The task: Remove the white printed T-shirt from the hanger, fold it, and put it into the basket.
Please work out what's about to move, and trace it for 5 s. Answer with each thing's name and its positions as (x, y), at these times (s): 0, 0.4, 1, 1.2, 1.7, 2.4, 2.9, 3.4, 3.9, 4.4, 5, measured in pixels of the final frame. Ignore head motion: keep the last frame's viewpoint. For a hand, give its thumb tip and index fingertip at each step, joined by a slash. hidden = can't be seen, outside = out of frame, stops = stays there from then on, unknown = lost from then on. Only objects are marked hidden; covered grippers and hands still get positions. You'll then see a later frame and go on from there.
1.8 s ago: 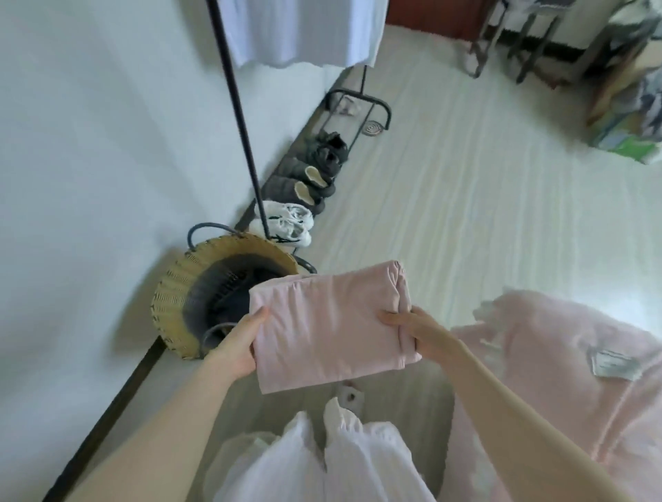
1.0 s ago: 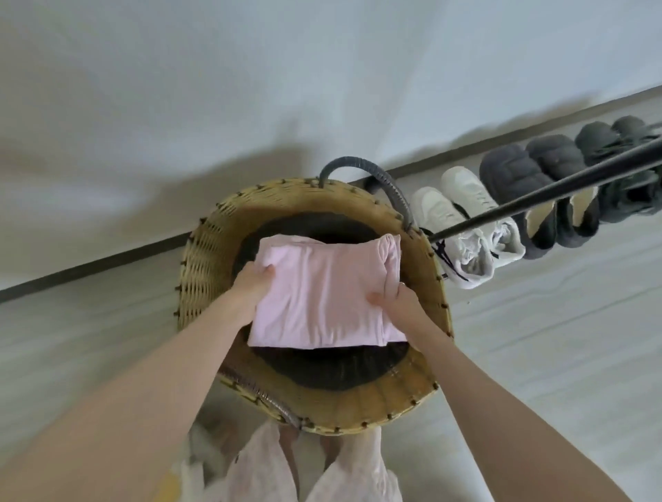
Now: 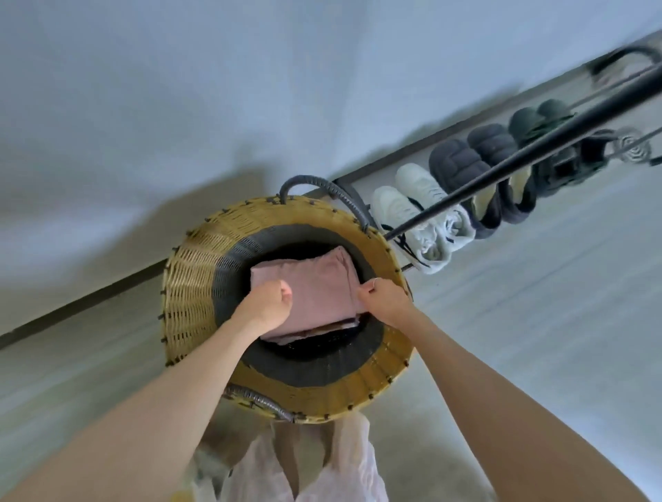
left hand: (286, 288)/(290, 290) (461, 304)/(448, 311) unknown
right hand: (364, 290)/(361, 298) (589, 366)/(559, 369) unknown

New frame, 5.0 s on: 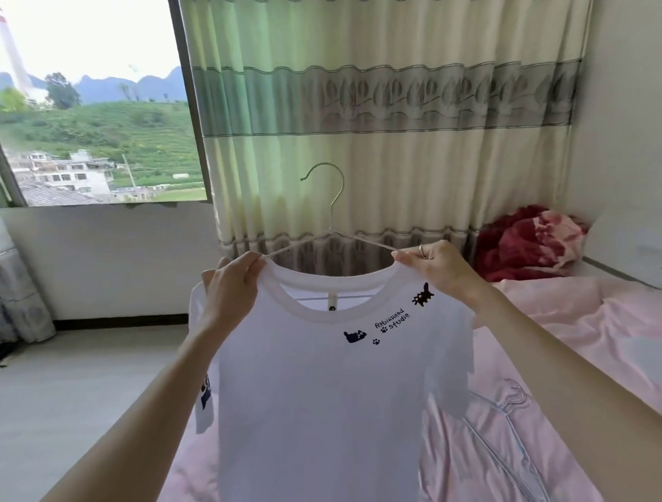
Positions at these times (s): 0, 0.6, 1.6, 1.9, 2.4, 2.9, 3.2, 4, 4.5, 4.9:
white T-shirt with black cat print: (326, 393) (357, 384) (368, 400) (360, 407) (371, 419) (378, 430) (377, 449) (378, 472) (380, 468) (363, 449)
white wire hanger: (331, 236) (361, 254) (391, 295) (399, 307) (395, 313) (417, 289) (442, 333) (490, 416) (497, 412) (497, 412)
left hand: (253, 256)/(263, 261) (292, 276)/(300, 276) (296, 297)/(306, 306) (299, 306)/(300, 319) (343, 317)/(346, 314) (373, 322)/(376, 321) (377, 353)/(380, 344) (395, 383)/(399, 388) (398, 383)/(401, 383) (365, 357)/(369, 354)
right hand: (391, 254)/(389, 269) (420, 261)/(417, 268) (386, 284)/(394, 303) (400, 293)/(403, 312) (407, 298)/(402, 312) (440, 274)/(427, 284) (451, 318)/(447, 328) (492, 402)/(492, 412) (445, 404)/(445, 408) (376, 399)/(377, 394)

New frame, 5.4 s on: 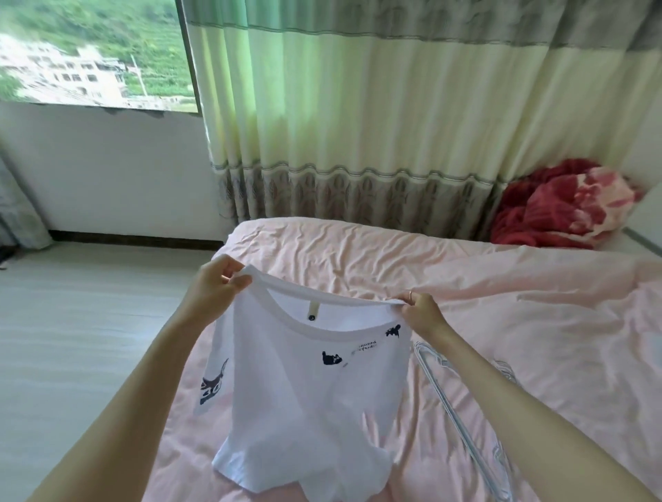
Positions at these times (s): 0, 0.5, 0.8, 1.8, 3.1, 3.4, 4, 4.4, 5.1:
white T-shirt with black cat print: (305, 393) (326, 353) (323, 338) (349, 281) outside outside outside (344, 456) (326, 468)
left hand: (248, 277)/(244, 278) (235, 230)/(227, 244) (237, 208)/(233, 215) (208, 143)/(220, 136) (88, 435)/(94, 456) outside (202, 402)/(199, 397) (251, 347)/(253, 346) (261, 382)/(260, 381)
right hand: (396, 306)/(384, 306) (390, 233)/(414, 241) (411, 232)/(417, 228) (457, 115)/(487, 140) (565, 412)/(549, 408) outside (448, 390)/(473, 414) (403, 340)/(415, 348) (374, 367)/(386, 378)

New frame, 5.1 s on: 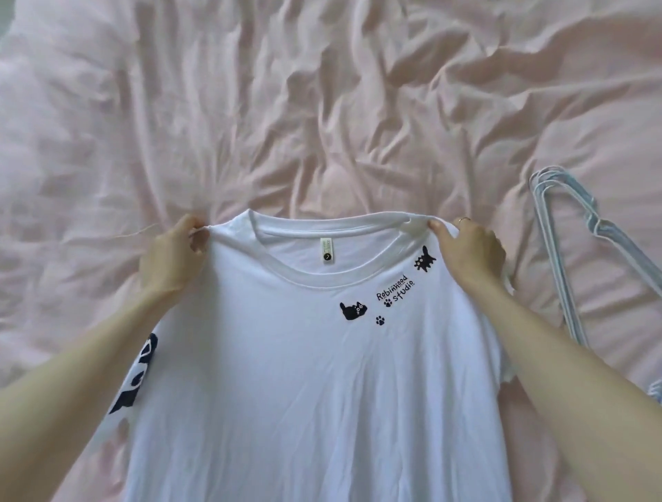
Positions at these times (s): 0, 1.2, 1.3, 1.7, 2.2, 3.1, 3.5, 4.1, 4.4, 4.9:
white T-shirt with black cat print: (321, 378) (327, 425) (327, 424) (315, 433) (302, 446) (315, 451) (316, 477) (316, 477) (317, 471) (347, 484)
left hand: (198, 232)/(200, 227) (65, 269)/(61, 270) (75, 272)/(72, 274) (28, 330)/(31, 332) outside/(46, 341) (60, 397)/(35, 388) (20, 432)/outside (391, 426)/(390, 385) (399, 412)/(397, 374) (396, 409)/(391, 370)
right hand: (436, 217)/(453, 239) (210, 351)/(232, 302) (209, 352)/(230, 302) (179, 356)/(220, 302) (117, 395)/(155, 335) (125, 422)/(150, 367) (176, 449)/(206, 376) (536, 372)/(516, 370) (502, 344)/(490, 335) (598, 359)/(574, 377)

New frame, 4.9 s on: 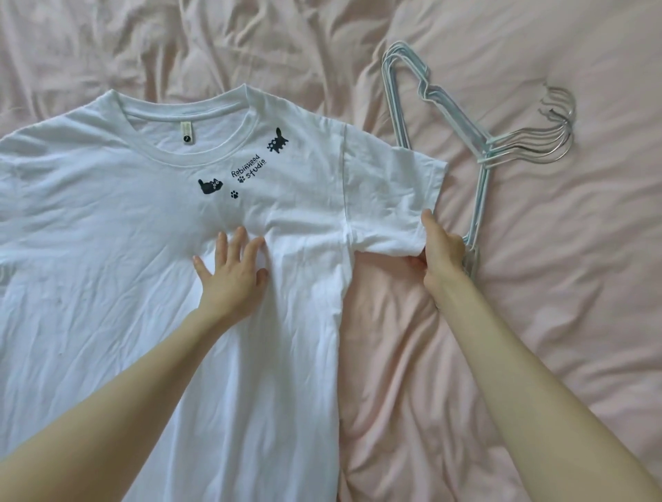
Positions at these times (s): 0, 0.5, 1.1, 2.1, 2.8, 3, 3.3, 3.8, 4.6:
white T-shirt with black cat print: (176, 295) (175, 301) (168, 336) (154, 396) (177, 398) (183, 384) (168, 385) (172, 373) (178, 364)
left hand: (258, 268)/(257, 239) (258, 279)/(257, 248) (235, 391)/(246, 348) (226, 474)/(243, 431) outside/(284, 485) outside/(282, 494) outside outside/(10, 500) outside
right hand: (418, 206)/(410, 232) (426, 234)/(423, 246) (313, 400)/(311, 399) outside outside outside/(428, 490) (313, 500)/(322, 455) outside/(261, 457) outside/(283, 483)

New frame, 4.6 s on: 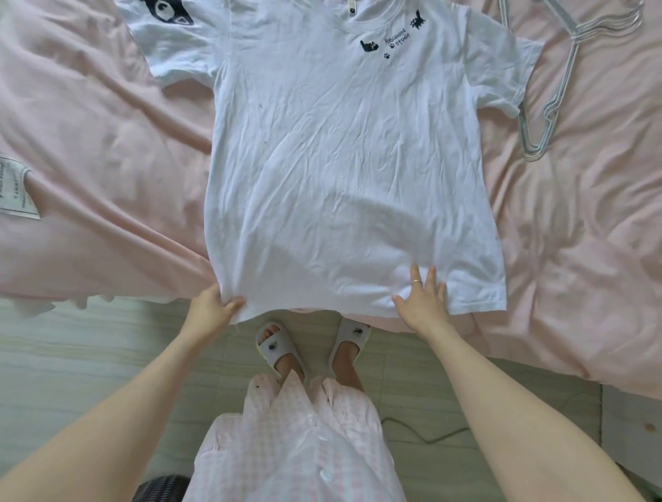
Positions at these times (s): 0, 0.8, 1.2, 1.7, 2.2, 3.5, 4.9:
white T-shirt with black cat print: (352, 160) (348, 138) (345, 107) (338, 92) (351, 126) (349, 145) (349, 145)
left hand: (243, 294)/(233, 283) (150, 122)/(140, 113) (151, 33)/(132, 66) outside (227, 69)/(225, 85) (325, 116)/(328, 108) (396, 104)/(389, 109)
right hand: (396, 294)/(415, 265) (283, 100)/(290, 82) (222, 60)/(221, 27) outside/(292, 6) (298, 38)/(305, 38) (394, 114)/(389, 122) (418, 114)/(419, 94)

